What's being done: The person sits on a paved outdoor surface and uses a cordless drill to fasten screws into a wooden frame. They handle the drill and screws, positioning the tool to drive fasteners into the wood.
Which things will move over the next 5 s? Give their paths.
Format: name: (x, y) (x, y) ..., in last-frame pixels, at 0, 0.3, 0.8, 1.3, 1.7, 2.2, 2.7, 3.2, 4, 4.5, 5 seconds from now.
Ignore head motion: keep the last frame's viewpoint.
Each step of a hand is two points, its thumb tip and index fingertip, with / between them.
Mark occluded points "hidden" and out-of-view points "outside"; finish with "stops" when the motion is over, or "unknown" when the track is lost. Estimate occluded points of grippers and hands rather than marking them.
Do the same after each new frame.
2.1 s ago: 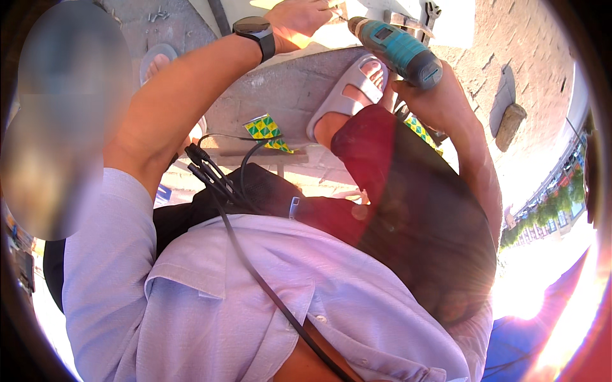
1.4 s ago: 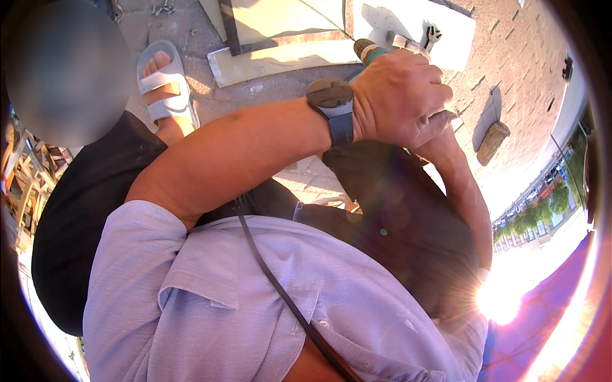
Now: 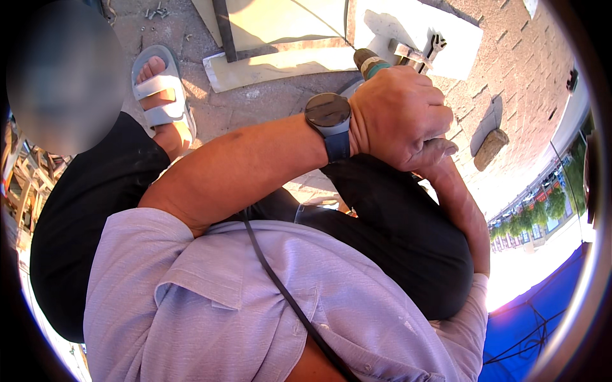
teal cordless drill: (375, 68) (374, 69) (373, 67) (374, 67) (374, 68) (375, 70) (375, 68) (373, 67) (369, 64) (369, 63) (365, 57)
left hand: (441, 148)/(429, 128) (440, 152)/(425, 129) (439, 151)/(424, 129) (436, 151)/(426, 129) (434, 153)/(426, 131) (434, 157)/(427, 131) (434, 156)/(427, 131) (430, 154)/(425, 130) (425, 149)/(417, 124) (430, 144)/(422, 122) (422, 142)/(413, 115)
right hand: (385, 131)/(393, 107) (384, 131)/(393, 107) (383, 132)/(390, 107) (386, 125)/(390, 106) (385, 123)/(388, 105) (386, 122)/(389, 106) (386, 121)/(388, 107) (385, 120)/(387, 107) (380, 120)/(385, 112) (382, 122)/(385, 114) (375, 118)/(379, 107)

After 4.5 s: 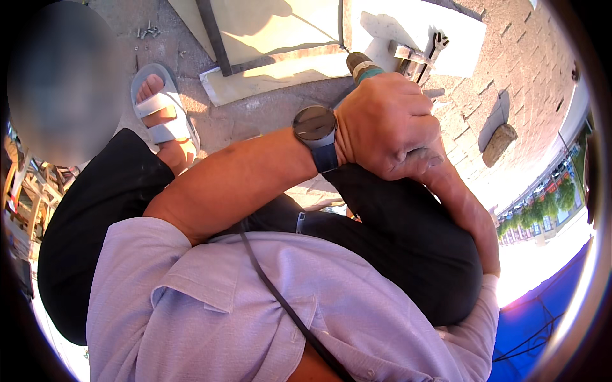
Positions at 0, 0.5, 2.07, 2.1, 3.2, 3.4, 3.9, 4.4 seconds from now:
teal cordless drill: (366, 71) (361, 64) (449, 108) (449, 106) (423, 90) stops
square wooden panel with dark frame strips: (275, 23) (275, 23) (263, 16) (260, 14) outside stops
small metal screw: hidden hidden hidden hidden hidden (148, 26) (233, 45) (356, 102)
left hand: (430, 156)/(421, 134) (422, 154)/(412, 126) (304, 51)/(324, 20) (300, 48)/(318, 15) (156, 37)/(152, 38) (163, 29)/(157, 32) (196, 23)/(192, 30) (354, 110)/(344, 112)
right hand: (383, 129)/(386, 120) (376, 125)/(380, 113) (421, 124)/(430, 112) (422, 122)/(432, 110) (410, 114)/(430, 105) (402, 117)/(419, 104) (389, 111)/(400, 94) (369, 115)/(353, 97)

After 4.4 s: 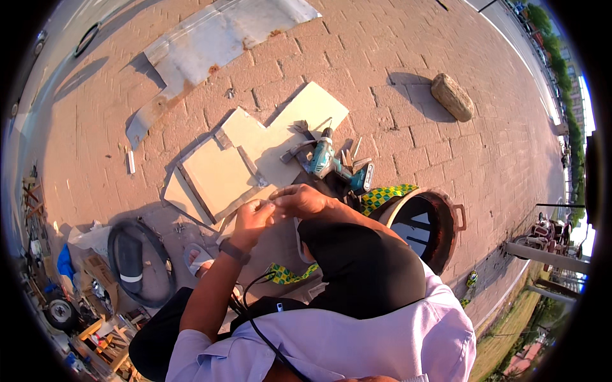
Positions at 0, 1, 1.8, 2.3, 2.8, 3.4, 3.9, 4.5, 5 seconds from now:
square wooden panel with dark frame strips: (221, 176) (223, 180) (232, 211) (237, 226) (239, 225) (229, 222) (240, 206) (231, 211) (232, 214)
small metal screw: (272, 202) (272, 182) (275, 140) hidden hidden hidden hidden hidden hidden
left hand: (273, 205)/(275, 211) (208, 201)/(208, 209) (211, 234)/(221, 236) (211, 237)/(218, 241) (207, 239)/(212, 243) (196, 236)/(191, 237) (237, 197)/(236, 177) (230, 189)/(224, 173) (230, 192)/(228, 175)
right hand: (279, 200)/(272, 201) (274, 180)/(275, 181) (282, 144)/(280, 142) (267, 196)/(268, 182) (272, 187)/(272, 182) (254, 195)/(251, 178) (251, 191)/(253, 190) (242, 188)/(240, 187) (242, 184)/(239, 184)

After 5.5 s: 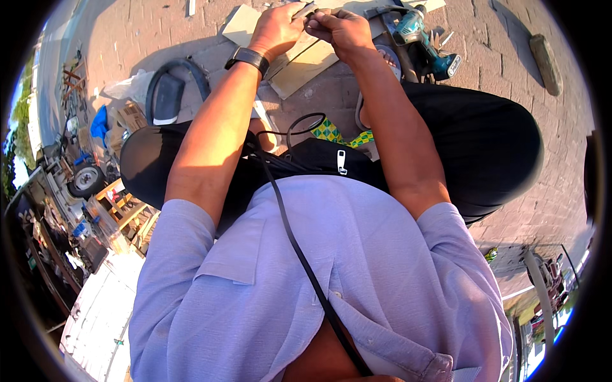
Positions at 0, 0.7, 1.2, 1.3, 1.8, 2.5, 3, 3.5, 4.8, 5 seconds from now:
square wooden panel with dark frame strips: (298, 44) (301, 44) (307, 43) (311, 44) (292, 67) (303, 78) (305, 78) (304, 79) (295, 78) (293, 75)
left hand: (303, 16)/(303, 4) (305, 19)/(305, 6) (309, 20)/(310, 7) (311, 23)/(312, 9) (339, 60)/(338, 41) (352, 85)/(351, 67) (356, 93)/(357, 74) (358, 96)/(359, 78) (331, 86)/(328, 65) (328, 80)/(321, 57)
right hand: (320, 13)/(315, 15) (318, 16)/(318, 18) (323, 18)/(326, 19) (325, 21)/(327, 23) (360, 51)/(355, 53) (370, 73)/(369, 76) (370, 83)/(369, 87) (369, 88)/(368, 91) (357, 70)/(358, 71) (353, 63)/(355, 65)

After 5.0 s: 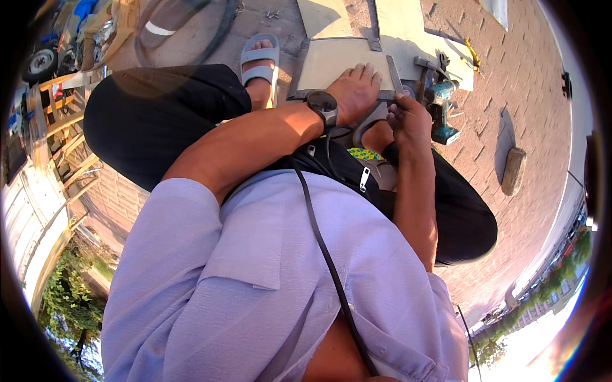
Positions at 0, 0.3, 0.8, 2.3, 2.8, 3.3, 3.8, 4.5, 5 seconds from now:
square wooden panel with dark frame strips: (339, 67) (337, 38) (340, 48) (370, 64) (373, 70) (353, 82) (347, 72) (340, 42) (338, 30)
left hand: (368, 93)/(377, 71) (364, 67)/(376, 49) (360, 73)/(371, 56) (365, 78)/(362, 61) (378, 106)/(371, 72) (361, 72)/(357, 45) (355, 52)/(349, 38) (284, 12)/outside (314, 126)/(327, 98)
right hand: (398, 95)/(397, 97) (393, 76)/(392, 77) (395, 78)/(391, 80) (380, 65)/(374, 70) (379, 77)/(377, 79) (377, 74)/(378, 75) (358, 67)/(366, 69) (377, 50)/(372, 51) (378, 41)/(374, 42)

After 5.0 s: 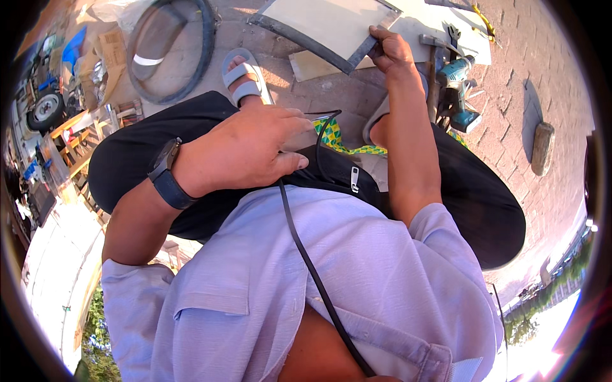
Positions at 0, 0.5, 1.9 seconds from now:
square wooden panel with dark frame strips: (325, 21) (345, 34) outside
left hand: (296, 159)/(308, 122) (279, 159)/(292, 119) (241, 21)/outside
right hand: (373, 25)/(369, 26) (381, 51)/(385, 58) (408, 75)/(406, 65)

